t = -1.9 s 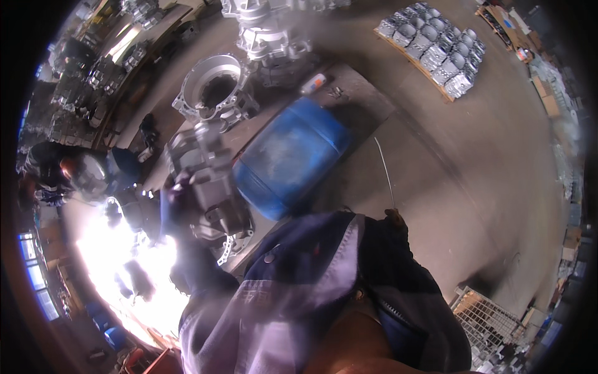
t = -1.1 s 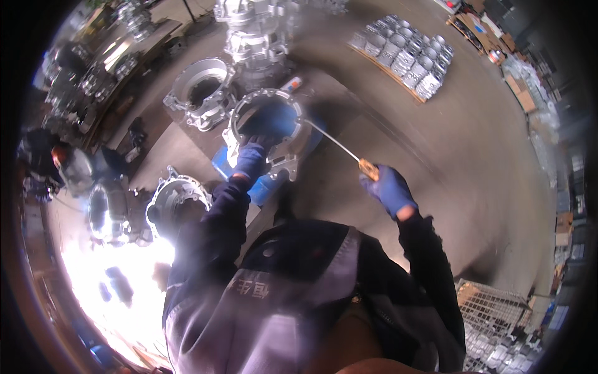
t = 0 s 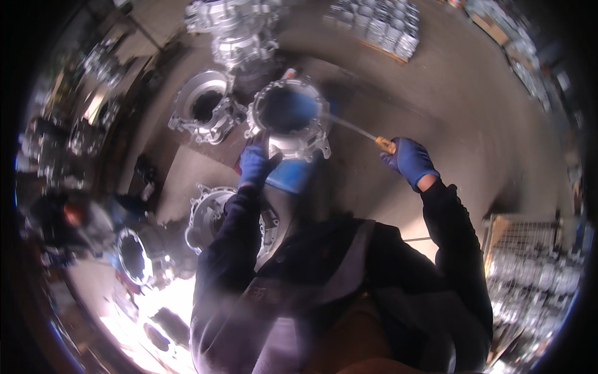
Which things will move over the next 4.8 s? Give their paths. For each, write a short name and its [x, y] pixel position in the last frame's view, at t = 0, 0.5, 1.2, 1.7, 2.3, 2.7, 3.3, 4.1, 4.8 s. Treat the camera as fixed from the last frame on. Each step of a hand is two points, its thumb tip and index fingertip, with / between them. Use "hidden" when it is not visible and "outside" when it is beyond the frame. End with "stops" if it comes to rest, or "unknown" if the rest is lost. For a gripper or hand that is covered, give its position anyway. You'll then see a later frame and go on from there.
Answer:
silver cast metal bell housing: [288, 118] [296, 125] [299, 127] [299, 124] [295, 125] [296, 126] [294, 129] stops
air blow gun with orange handle and long nozzle: [383, 144] [391, 184] [368, 196] [364, 177] [368, 184] [363, 189] [374, 192] [367, 198] [353, 197]
left hand: [279, 152]/[270, 129] [299, 147]/[288, 141] [303, 145]/[291, 141] [301, 144]/[288, 141] [300, 146]/[287, 141] [300, 143]/[286, 142] [296, 128]/[297, 130] [303, 138]/[291, 135] [297, 153]/[287, 150]
right hand: [383, 155]/[392, 150] [386, 192]/[386, 188] [368, 204]/[370, 206] [361, 183]/[356, 180] [361, 191]/[358, 182] [360, 196]/[354, 189] [366, 202]/[364, 200] [361, 213]/[358, 206] [348, 210]/[345, 203]

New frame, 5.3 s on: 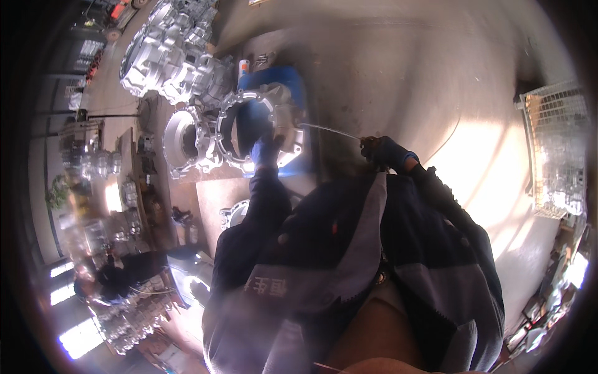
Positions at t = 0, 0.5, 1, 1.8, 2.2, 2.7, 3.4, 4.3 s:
silver cast metal bell housing: [260, 127] [258, 129] [253, 131] [258, 122] [268, 93] [253, 104] [229, 106] [233, 103]
air blow gun with orange handle and long nozzle: [366, 141] [369, 136] [339, 153] [380, 106] [416, 110] [403, 95] [323, 104] [334, 107]
left hand: [282, 138]/[271, 133] [286, 134]/[277, 130] [225, 174]/[220, 171] [262, 122]/[242, 110] [285, 65]/[271, 49] [244, 89]/[228, 74] [188, 113]/[201, 109] [196, 75]/[194, 72]
right hand: [366, 154]/[363, 152] [370, 156]/[365, 146] [341, 166]/[343, 152] [385, 118]/[377, 112] [409, 114]/[412, 109] [397, 103]/[393, 93] [329, 110]/[326, 113] [336, 114]/[337, 117]

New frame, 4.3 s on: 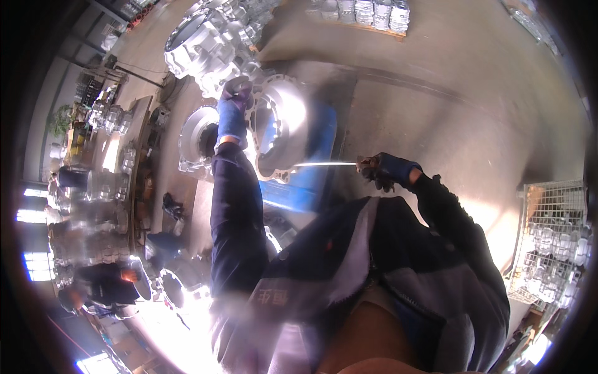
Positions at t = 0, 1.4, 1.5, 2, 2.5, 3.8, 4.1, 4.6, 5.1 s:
silver cast metal bell housing: [276, 127] [286, 118] stops
air blow gun with orange handle and long nozzle: [364, 165] [363, 159] [363, 154] [365, 138] [371, 129] [367, 111] [360, 106] [357, 105] [356, 103]
left hand: [251, 85]/[248, 80] [266, 65]/[265, 62] stops
right hand: [365, 172]/[364, 174] [368, 178]/[358, 157] [367, 173]/[358, 158] [364, 149]/[356, 140] [366, 136]/[361, 133] [362, 124]/[357, 120] [355, 115]/[352, 110] [353, 116]/[351, 108] [350, 112]/[352, 114]

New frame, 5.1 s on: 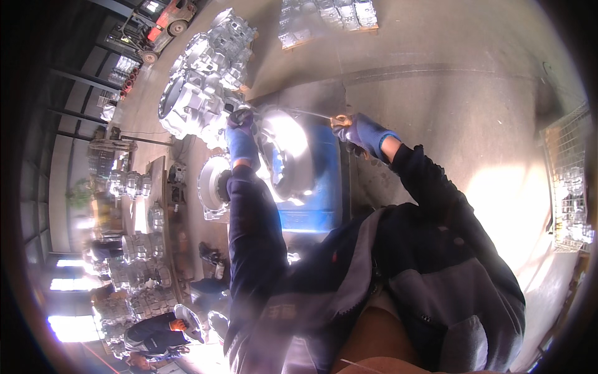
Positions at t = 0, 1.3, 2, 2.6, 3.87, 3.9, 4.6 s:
air blow gun with orange handle and long nozzle: [338, 121] [341, 128] [343, 130] [356, 145] [358, 163] [360, 163] [375, 182]
right hand: [335, 132]/[339, 132] [341, 132]/[341, 137] [341, 137]/[342, 142] [354, 152]/[354, 155] [359, 167]/[357, 164] [360, 170]/[357, 166] [374, 192]/[371, 186]

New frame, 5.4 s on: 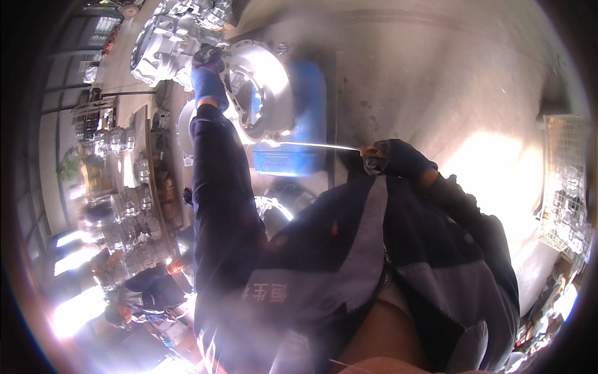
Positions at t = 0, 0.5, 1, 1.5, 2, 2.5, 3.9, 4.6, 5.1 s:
air blow gun with orange handle and long nozzle: [368, 151] [359, 144] [349, 122] [346, 90] [338, 93] [338, 93] [336, 63] [341, 62] [336, 71]
right hand: [374, 158]/[371, 155] [371, 159]/[353, 144] [361, 142]/[346, 129] [343, 98]/[335, 98] [338, 106]/[330, 99] [337, 96]/[331, 103] [334, 74]/[326, 67] [333, 71]/[327, 69] [332, 74]/[332, 80]

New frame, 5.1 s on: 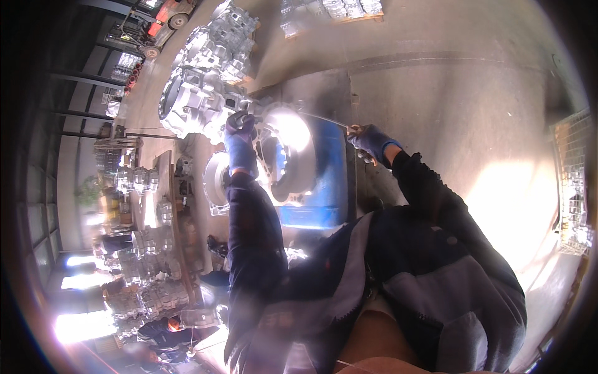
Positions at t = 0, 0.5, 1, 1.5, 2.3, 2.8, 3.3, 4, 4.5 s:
silver cast metal bell housing: [283, 153] [283, 153] [284, 154] [281, 161] [280, 175] [226, 181] [218, 182] [215, 194] [215, 194]
air blow gun with orange handle and long nozzle: [353, 130] [354, 132] [369, 161] [368, 138] [401, 151] [413, 160] [409, 158] [390, 126] [392, 140]
silver cast metal bell housing: [295, 255] [295, 255] [295, 255] [295, 255] [295, 255] [295, 255] [295, 255] [286, 281] [285, 279]
left hand: [252, 118]/[246, 112] [251, 118]/[245, 112] [254, 120]/[245, 112] [246, 129]/[240, 125] [257, 183]/[252, 169] [213, 171]/[212, 166] [224, 177]/[218, 171] [316, 250]/[304, 260] [299, 257]/[299, 263]
right hand: [350, 133]/[350, 138] [354, 146]/[351, 147] [366, 167]/[370, 173] [370, 148]/[365, 149] [401, 159]/[399, 158] [410, 151]/[406, 151] [408, 147]/[406, 150] [395, 139]/[393, 143] [383, 146]/[382, 149]

